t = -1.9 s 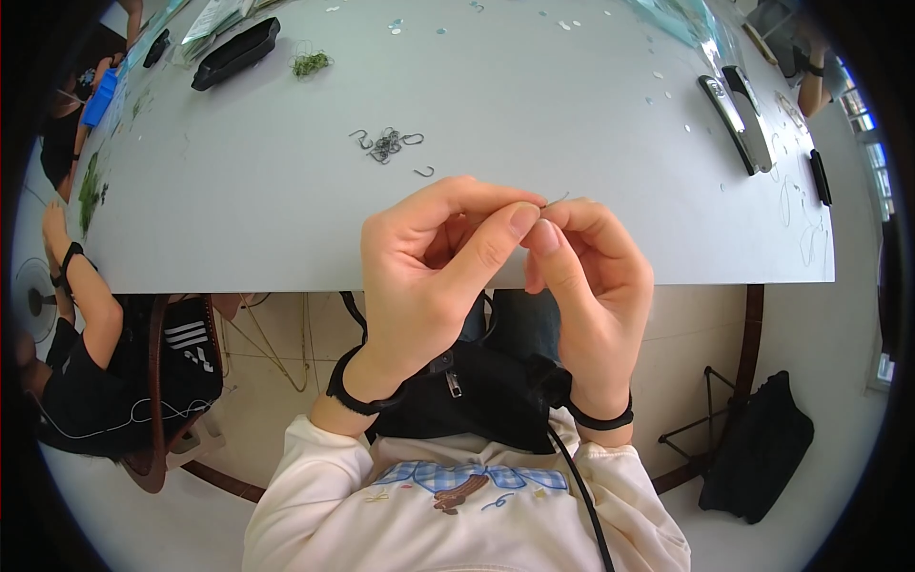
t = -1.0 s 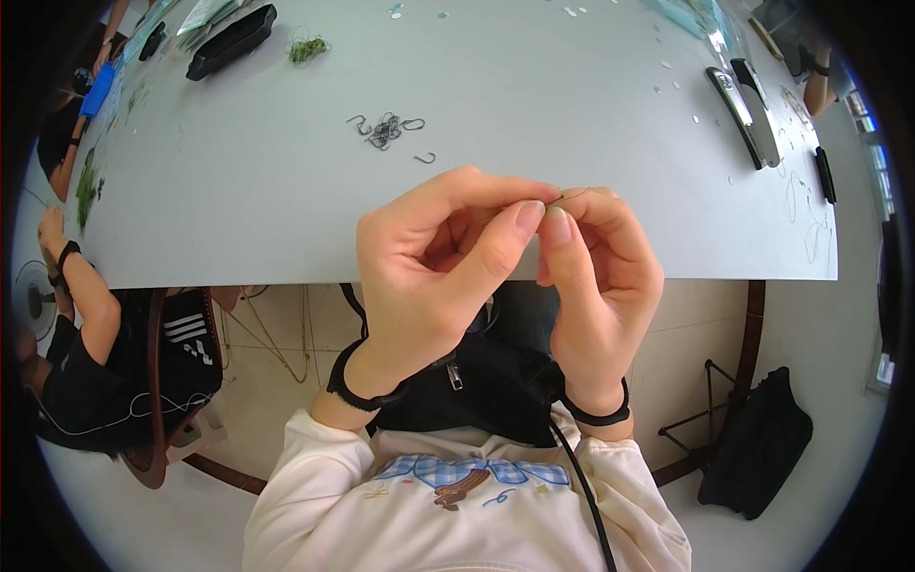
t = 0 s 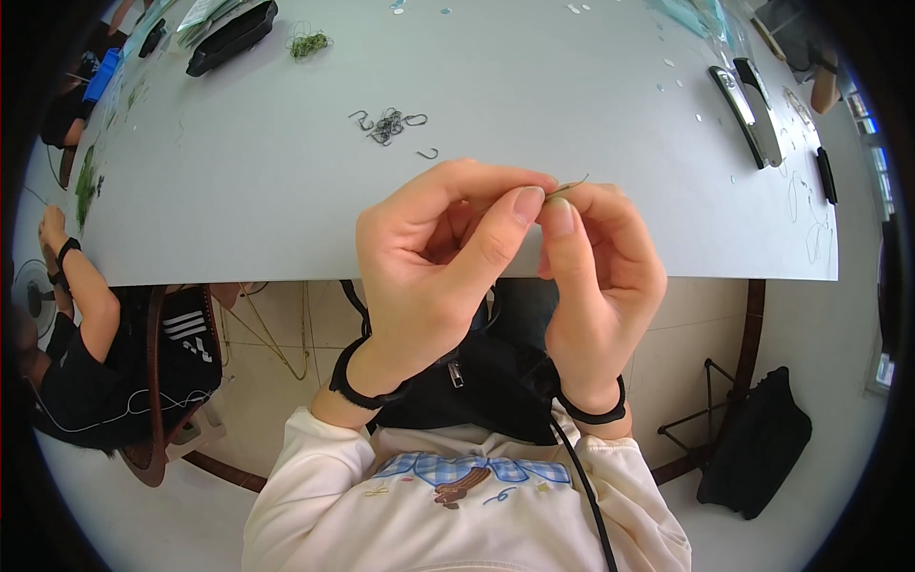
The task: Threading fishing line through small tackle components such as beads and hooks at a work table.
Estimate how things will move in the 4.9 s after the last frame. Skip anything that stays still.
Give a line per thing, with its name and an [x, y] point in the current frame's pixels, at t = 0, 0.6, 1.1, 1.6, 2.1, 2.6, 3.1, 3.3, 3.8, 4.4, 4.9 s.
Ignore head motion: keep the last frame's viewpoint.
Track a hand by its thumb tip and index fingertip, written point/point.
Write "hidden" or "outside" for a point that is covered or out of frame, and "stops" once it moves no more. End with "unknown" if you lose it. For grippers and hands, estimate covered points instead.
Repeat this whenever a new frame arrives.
small metal fishing hook: [553, 193] [553, 194] [547, 191] [551, 189] [550, 189] [539, 192] [546, 280] [562, 321] [491, 243] [543, 233] [549, 264]
thin green fishing line: [563, 187] [560, 185] [559, 186] [562, 184] [555, 188] [551, 187] [562, 250] [577, 286] [479, 347] [579, 309] [561, 265]
left hand: [526, 198]/[539, 181] [520, 198]/[534, 185] [518, 202]/[532, 184] [523, 201]/[533, 183] [525, 198]/[532, 186] [506, 207]/[515, 189] [488, 301]/[494, 269] [503, 341]/[511, 312] [458, 268]/[465, 243] [506, 244]/[517, 230] [506, 269]/[522, 261]
right hand: [544, 218]/[551, 207] [540, 221]/[553, 211] [534, 219]/[548, 210] [535, 217]/[549, 208] [580, 191]/[575, 164] [493, 276]/[477, 195] [426, 344]/[402, 331] [420, 356]/[403, 344] [515, 340]/[515, 347] [687, 286]/[646, 276] [586, 267]/[579, 261]

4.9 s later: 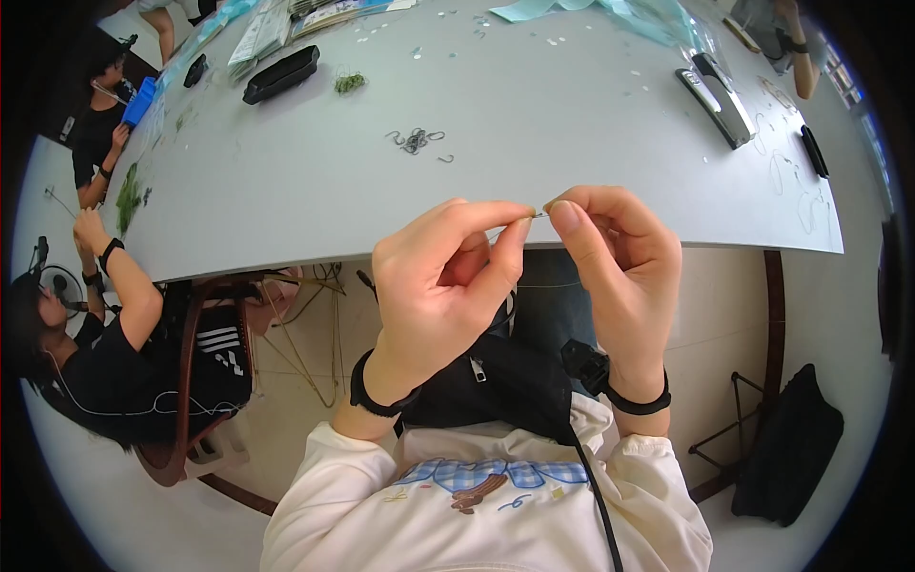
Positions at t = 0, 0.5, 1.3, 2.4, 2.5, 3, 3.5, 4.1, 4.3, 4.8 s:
small metal fishing hook: [535, 214] [506, 208] [472, 189] [513, 182] [514, 187] [519, 199] [518, 207] [528, 213] [528, 211] [514, 220]
thin green fishing line: [543, 214] [548, 259] [567, 230] [535, 217] [531, 179] [533, 197] [533, 203] [532, 208] [533, 206] [521, 218]
left hand: [505, 223]/[514, 212] [490, 219]/[491, 209] [458, 196]/[459, 197] [493, 192]/[498, 187] [494, 193]/[497, 189] [500, 206]/[503, 198] [499, 209]/[507, 204] [509, 214]/[514, 207] [507, 214]/[512, 207] [496, 222]/[498, 216]
right hand: [561, 211]/[558, 212] [642, 188]/[612, 185] [708, 160]/[688, 165] [577, 150]/[575, 161] [561, 157]/[561, 168] [552, 183]/[553, 190] [552, 192]/[552, 198] [546, 199]/[545, 202] [544, 203]/[542, 204] [537, 219]/[539, 214]

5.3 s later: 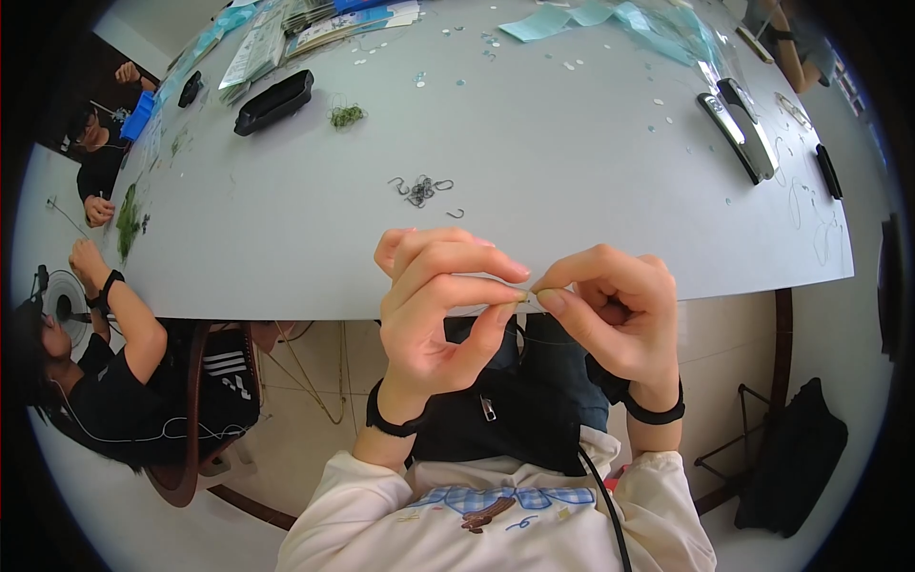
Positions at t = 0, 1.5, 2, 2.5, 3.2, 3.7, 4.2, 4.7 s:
small metal fishing hook: [525, 299] [547, 312] [554, 310] [550, 303] [551, 311] [544, 303] [555, 313] [563, 334]
thin green fishing line: [533, 295] [554, 294] [573, 299] [558, 322] [558, 309] [556, 312] [566, 326] [569, 322]
left hand: [508, 298]/[510, 297] [519, 310]/[531, 313] [530, 307]/[537, 313] [526, 302]/[533, 308] [528, 313]/[534, 317] [520, 306]/[528, 307] [527, 309]/[539, 315] [533, 334]/[545, 342]
right hand: [549, 296]/[554, 294] [580, 284]/[583, 281] [597, 298]/[602, 293] [578, 341]/[585, 332] [575, 315]/[577, 312] [577, 323]/[586, 319] [585, 342]/[598, 337] [594, 315]/[597, 312]

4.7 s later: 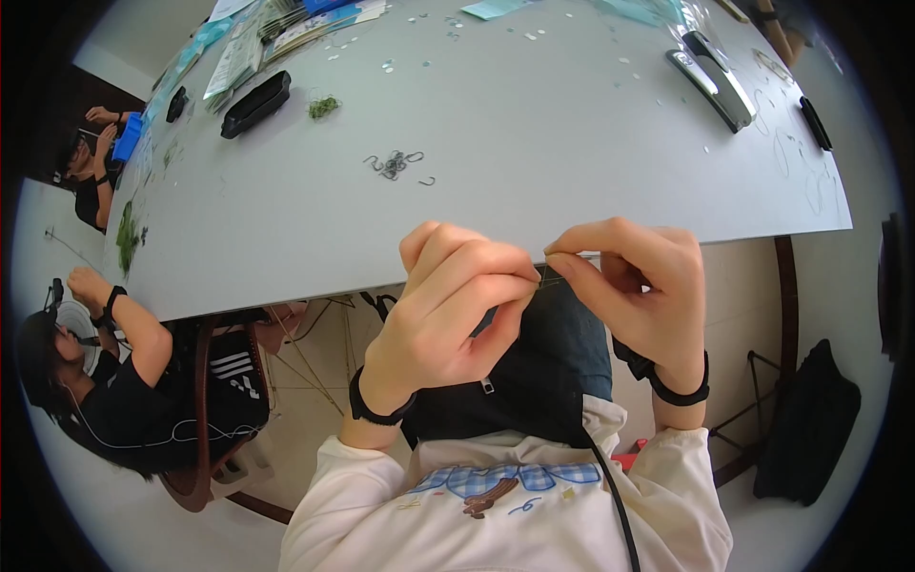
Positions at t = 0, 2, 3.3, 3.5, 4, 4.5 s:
small metal fishing hook: [540, 285] [557, 296] [550, 298] [552, 302] [545, 292] [552, 307]
thin green fishing line: [545, 272] [554, 277] [555, 301] [550, 283] [546, 309] [551, 292]
left hand: [512, 288]/[520, 292] [529, 298]/[544, 302] [526, 294]/[542, 300] [530, 298]/[544, 307] [520, 290]/[534, 293] [529, 303]/[544, 313]
right hand: [570, 263]/[571, 258] [572, 270]/[578, 267] [575, 315]/[578, 311] [570, 277]/[573, 276] [563, 335]/[563, 330] [570, 281]/[574, 283]

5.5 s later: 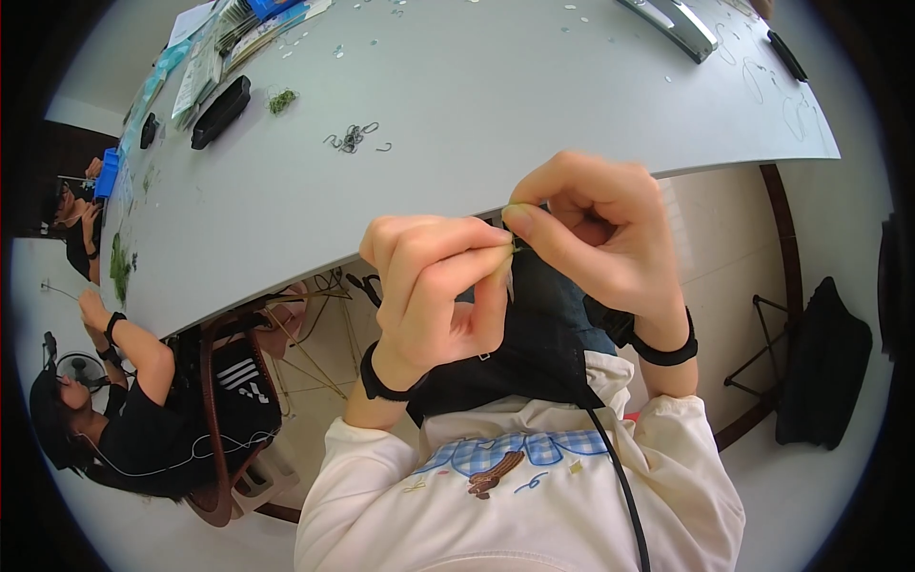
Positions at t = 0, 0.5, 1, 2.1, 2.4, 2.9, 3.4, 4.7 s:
small metal fishing hook: [515, 249] [491, 234] [484, 223] [497, 218] [498, 214] [503, 204] [457, 170] [495, 202]
thin green fishing line: [510, 233] [496, 254] [485, 266] [502, 251] [503, 250] [507, 243] [486, 231] [496, 199]
left hand: [493, 245]/[498, 251] [473, 236]/[474, 237] [467, 232]/[464, 229] [476, 230]/[480, 228] [471, 220]/[463, 198] [478, 213]/[485, 206] [444, 178]/[450, 168] [491, 212]/[492, 210]
right hand: [527, 221]/[531, 219] [513, 287]/[517, 276] [492, 325]/[501, 320] [515, 221]/[502, 229] [517, 214]/[504, 221] [518, 209]/[507, 212] [525, 293]/[521, 286] [511, 201]/[514, 199]

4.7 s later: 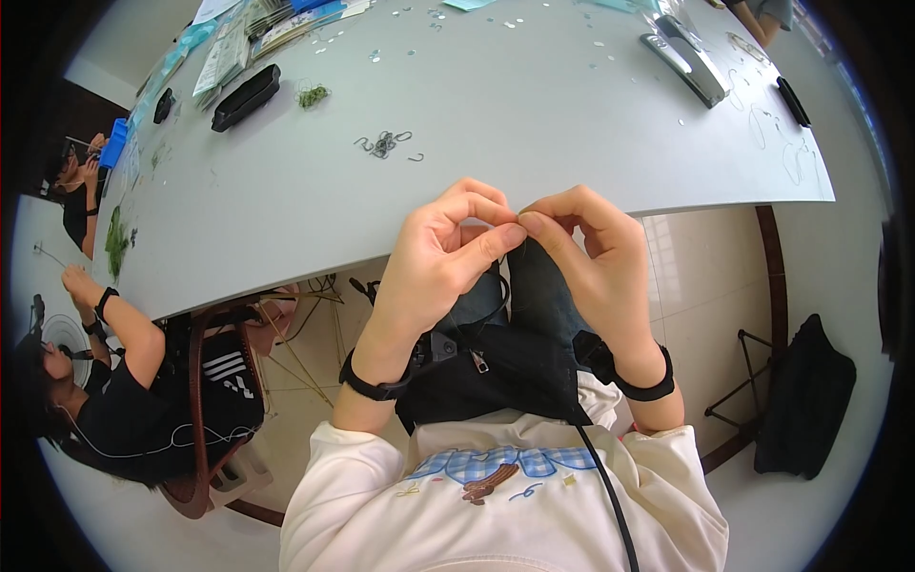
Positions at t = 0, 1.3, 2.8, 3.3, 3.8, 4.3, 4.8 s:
small metal fishing hook: [519, 222] [510, 232] [477, 220] [490, 221] [489, 216] [499, 202] [515, 206]
thin green fishing line: [520, 219] [623, 162] [617, 142] [640, 134] [628, 136] [690, 181] [669, 169]
left hand: [515, 231]/[515, 229] [501, 239]/[498, 240] [471, 228]/[464, 229] [480, 233]/[476, 232] [477, 226]/[473, 225] [483, 206]/[477, 205] [498, 217]/[495, 202]
right hand: [533, 222]/[536, 221] [771, 65]/[752, 61] [787, 40]/[770, 28] unknown

